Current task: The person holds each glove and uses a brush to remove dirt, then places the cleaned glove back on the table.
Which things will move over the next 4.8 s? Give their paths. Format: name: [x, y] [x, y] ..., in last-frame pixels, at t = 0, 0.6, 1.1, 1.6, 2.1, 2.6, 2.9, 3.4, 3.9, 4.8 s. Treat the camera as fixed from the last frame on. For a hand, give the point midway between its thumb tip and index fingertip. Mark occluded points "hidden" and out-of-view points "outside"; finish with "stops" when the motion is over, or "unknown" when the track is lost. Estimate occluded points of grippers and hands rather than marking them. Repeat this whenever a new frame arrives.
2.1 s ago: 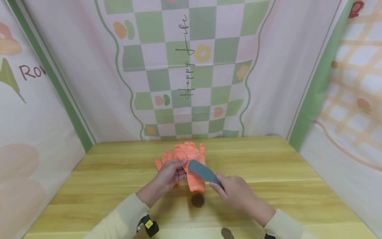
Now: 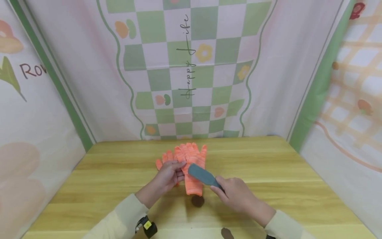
orange knit glove: [193, 167] [189, 161] [190, 164] [194, 166] [193, 164] [188, 162] [188, 161] [192, 156] [197, 158] [206, 160]
blue-gray scrub brush: [210, 180] [216, 184] [218, 172] [210, 179] [215, 182] [225, 184] [226, 184] [228, 189] [229, 191] [229, 193]
left hand: [195, 163] [191, 159] [193, 159] [197, 162] [196, 162] [189, 157] [189, 154] [193, 151] [199, 152] [209, 156]
right hand: [223, 188] [229, 191] [230, 182] [223, 187] [227, 189] [238, 193] [240, 193] [242, 198] [243, 200] [244, 202]

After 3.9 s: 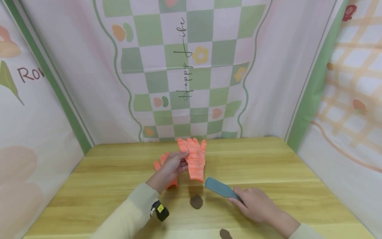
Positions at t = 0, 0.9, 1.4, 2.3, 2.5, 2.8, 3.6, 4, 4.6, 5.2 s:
orange knit glove: [195, 159] [204, 161] [203, 163] [201, 166] stops
blue-gray scrub brush: [226, 191] [227, 193] [228, 194] [225, 194] [225, 194] [225, 194] [224, 185] [227, 180] [231, 171] [233, 168]
left hand: [197, 153] [207, 157] [204, 161] [199, 157] [197, 158] [193, 159] [190, 160] [189, 161] [183, 159] [175, 162]

